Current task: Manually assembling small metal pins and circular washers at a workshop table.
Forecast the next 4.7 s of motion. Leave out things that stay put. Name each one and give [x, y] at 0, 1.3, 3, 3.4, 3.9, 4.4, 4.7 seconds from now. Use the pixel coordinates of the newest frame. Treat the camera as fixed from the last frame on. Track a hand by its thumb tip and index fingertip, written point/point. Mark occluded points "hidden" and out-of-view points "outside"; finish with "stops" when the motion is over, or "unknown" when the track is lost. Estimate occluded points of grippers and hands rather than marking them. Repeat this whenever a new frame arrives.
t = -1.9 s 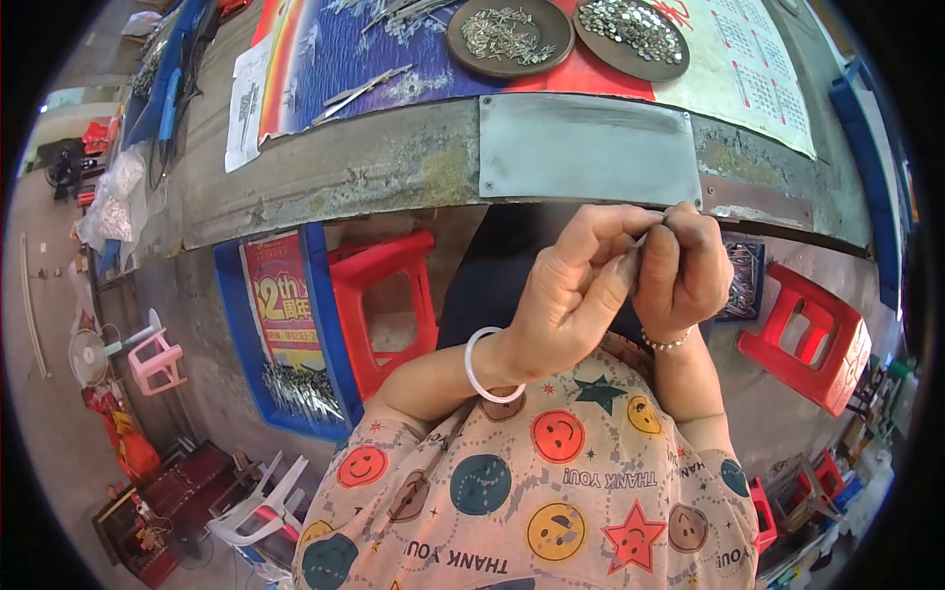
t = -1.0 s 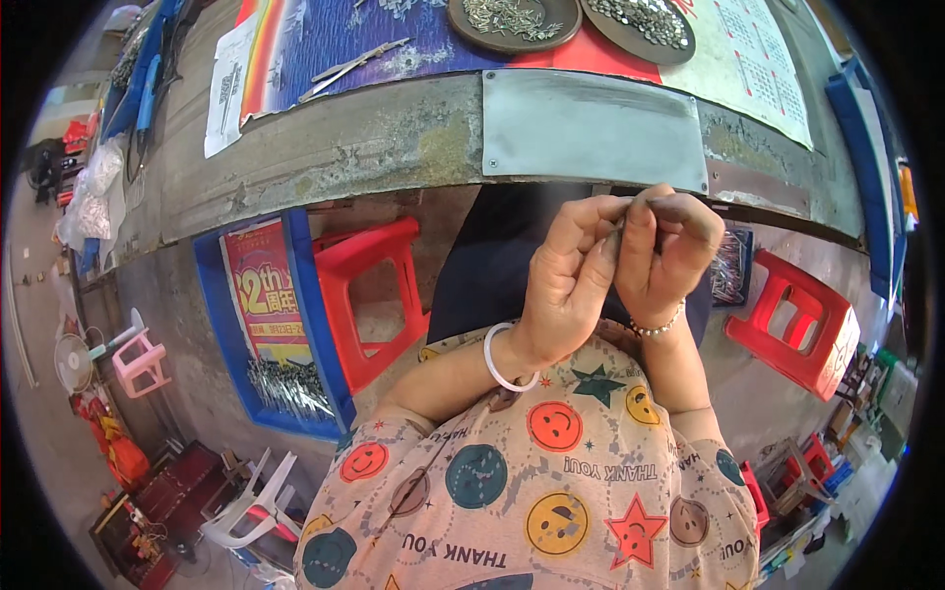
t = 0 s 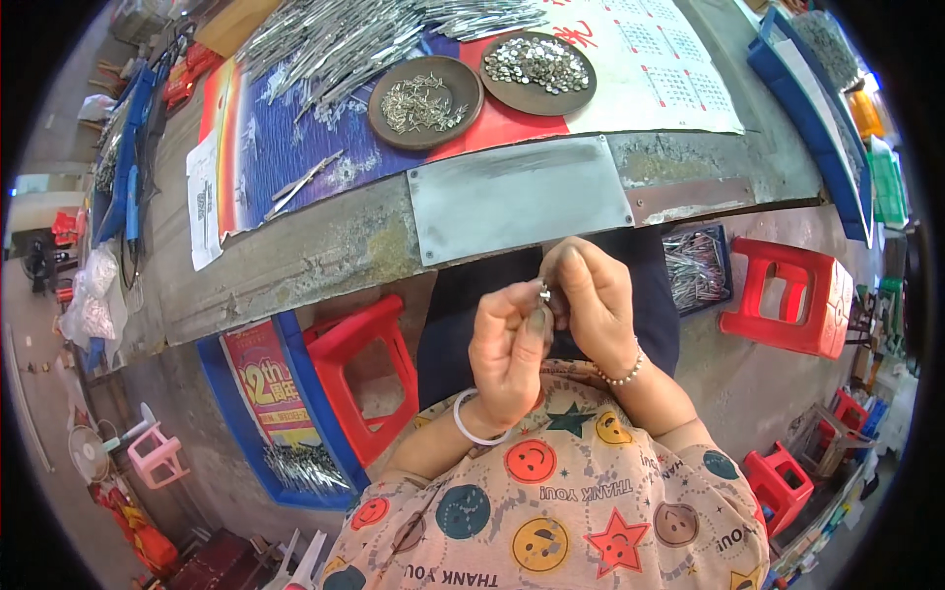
slim metal tweezer piece: [289, 195] [289, 195] [289, 195] [289, 195] [289, 195] [295, 209] [301, 222]
left hand: [537, 317]/[529, 282] [529, 308]/[524, 267] [266, 395]/[268, 379] [261, 511]/[288, 491] [240, 297]/[220, 265] [312, 179]/[312, 157] [285, 243]/[291, 206]
right hand: [537, 271]/[547, 283] [539, 284]/[544, 272] [474, 369]/[481, 350] [482, 367]/[483, 348] [475, 357]/[478, 339] [490, 369]/[489, 344] [435, 113]/[436, 97]

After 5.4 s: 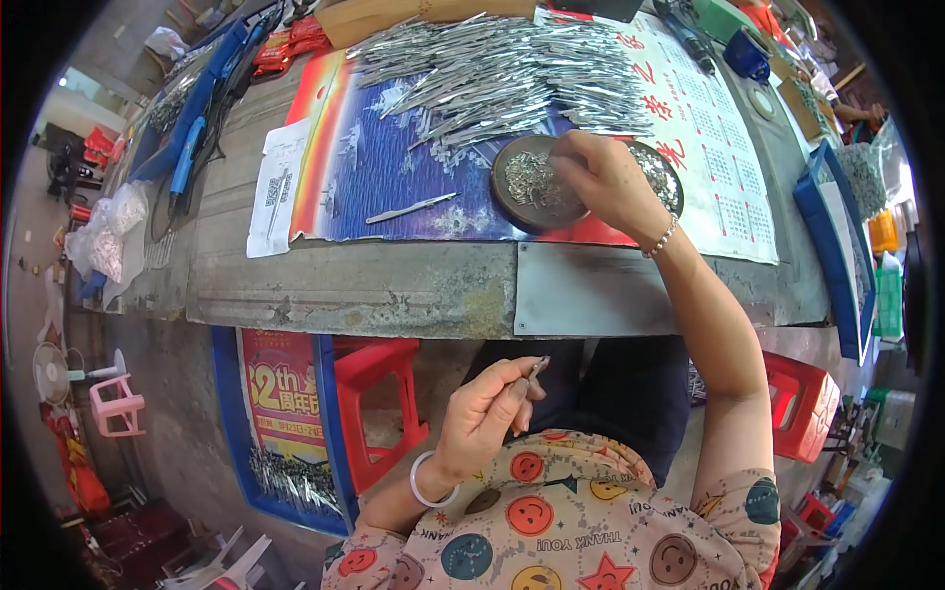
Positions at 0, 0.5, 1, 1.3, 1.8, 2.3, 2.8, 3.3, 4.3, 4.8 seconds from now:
slim metal tweezer piece: [533, 372] [553, 375] [575, 405] [585, 418] [587, 433] hidden hidden hidden [568, 384] [571, 403]
left hand: [521, 390]/[538, 363] [545, 385]/[559, 363] [571, 409]/[574, 395] [579, 420]/[577, 409] [585, 444]/[581, 434] [567, 393]/[571, 380] [573, 414]/[585, 393] [584, 406]/[594, 391] [568, 389]/[577, 381] [574, 405]/[584, 391]
right hand: [557, 162]/[564, 160] [570, 201]/[573, 202] [596, 391]/[598, 398] [598, 408]/[610, 410] [606, 436]/[610, 424] [606, 404]/[610, 389] [610, 426]/[626, 410] [616, 416]/[623, 401] [594, 401]/[613, 392] [665, 235]/[672, 224]

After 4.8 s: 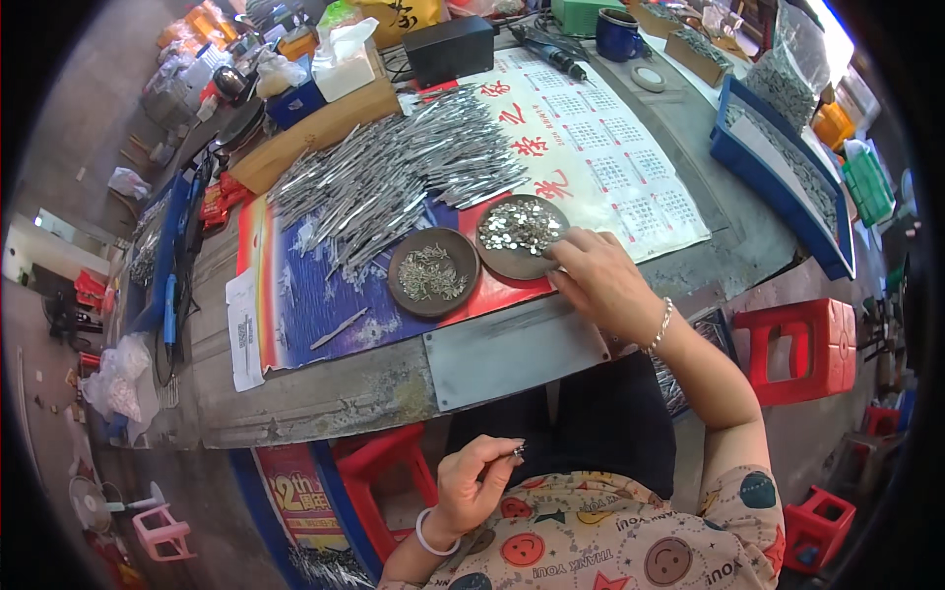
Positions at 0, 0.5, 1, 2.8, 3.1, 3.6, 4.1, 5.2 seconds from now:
slim metal tweezer piece: [515, 454] [514, 448] [510, 445] [557, 432] [560, 440] [575, 447] [569, 439] [552, 452]
left hand: [513, 457]/[515, 443] [511, 453]/[513, 439] [507, 451]/[511, 435] [553, 449]/[556, 429] [555, 454]/[555, 439] [572, 466]/[574, 453] [562, 461]/[566, 443] [550, 468]/[547, 448]
right hand: [558, 275]/[561, 262] [548, 270]/[556, 263] [549, 284]/[556, 271] [555, 439]/[564, 424] [556, 448]/[564, 434] [563, 455]/[575, 446] [550, 452]/[567, 447] [555, 438]/[611, 363]

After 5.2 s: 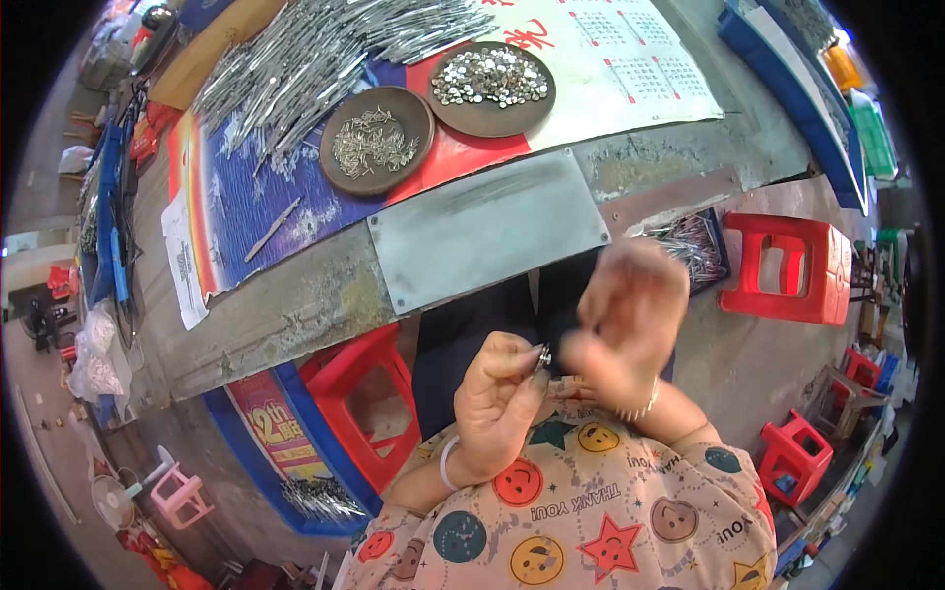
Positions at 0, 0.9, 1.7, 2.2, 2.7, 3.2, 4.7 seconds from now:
slim metal tweezer piece: [542, 358] [525, 321] [538, 177] [464, 207] [518, 186] [490, 271] [513, 332]
left hand: [540, 378]/[535, 354] [509, 340]/[510, 313] [507, 193]/[531, 172] [431, 231]/[460, 206] [484, 205]/[512, 185] [478, 303]/[484, 259] [523, 360]/[507, 328]
right hand: [546, 343]/[619, 241] [553, 311]/[549, 307] [486, 318]/[475, 290] [493, 314]/[480, 280] [490, 317]/[491, 301] [522, 342]/[524, 327] [506, 330]/[530, 318]

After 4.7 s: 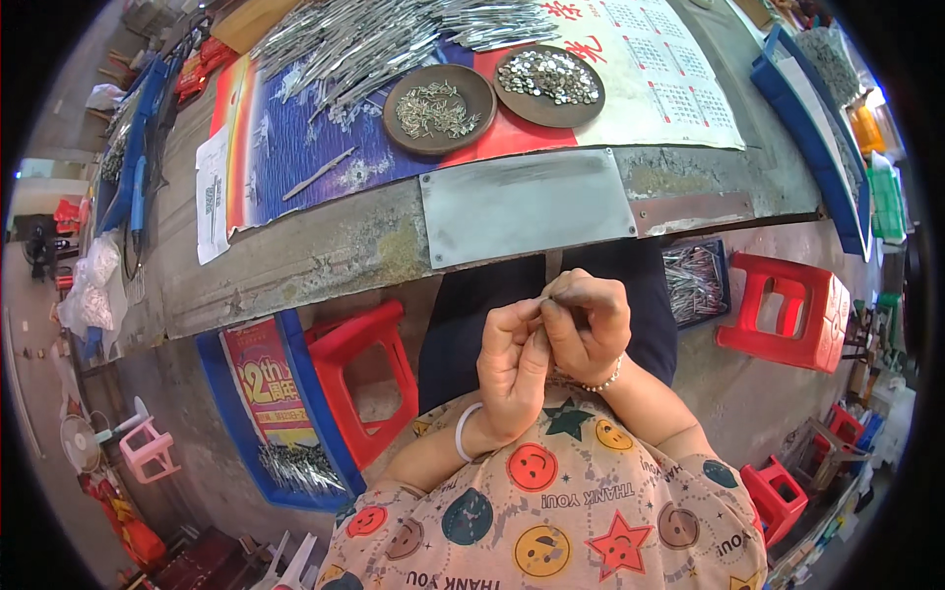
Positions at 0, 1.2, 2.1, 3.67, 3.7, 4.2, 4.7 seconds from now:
slim metal tweezer piece: [540, 305] [525, 297] [561, 298] hidden hidden hidden hidden
slim metal tweezer piece: [319, 173] [319, 173] [319, 173] [319, 173] [319, 173] [330, 161] [330, 287]
left hand: [545, 336]/[534, 302] [522, 319]/[515, 289] [548, 329]/[544, 282] [273, 356]/[266, 340] [281, 324]/[275, 304] [323, 170]/[313, 164] [323, 298]/[327, 284]
right hand: [534, 303]/[561, 291] [528, 299]/[535, 300] [570, 292]/[562, 283] [473, 373]/[485, 356] [473, 374]/[487, 357] [501, 368]/[507, 352] [461, 152]/[463, 138]

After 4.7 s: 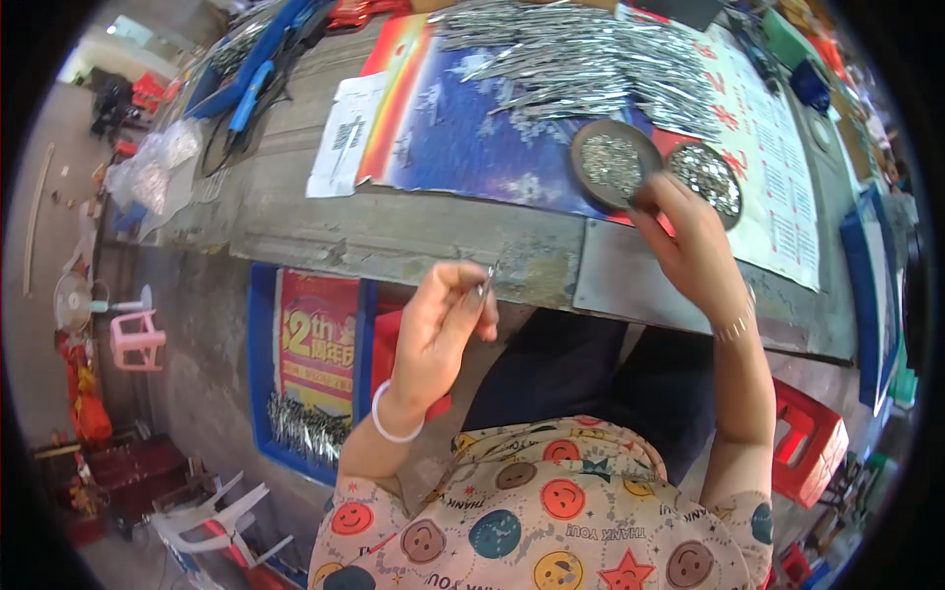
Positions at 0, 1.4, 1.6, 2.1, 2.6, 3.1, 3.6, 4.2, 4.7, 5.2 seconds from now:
slim metal tweezer piece: [486, 285] [577, 384] [595, 387] [624, 417] [631, 427] [629, 422] [624, 416] [615, 411] [617, 415] hidden
left hand: [477, 293]/[483, 281] [577, 394]/[586, 384] [597, 396]/[604, 387] [616, 421]/[617, 409] [619, 430]/[619, 419] [618, 427]/[617, 415] [617, 423]/[613, 411] [612, 420]/[606, 404] [609, 419]/[605, 407] [585, 405]/[609, 381]
right hand: [640, 218]/[646, 207] [646, 288]/[650, 287] [666, 344]/[665, 349] [648, 400]/[656, 393] [645, 406]/[644, 395] [636, 401]/[635, 390] [631, 402]/[634, 391] unknown

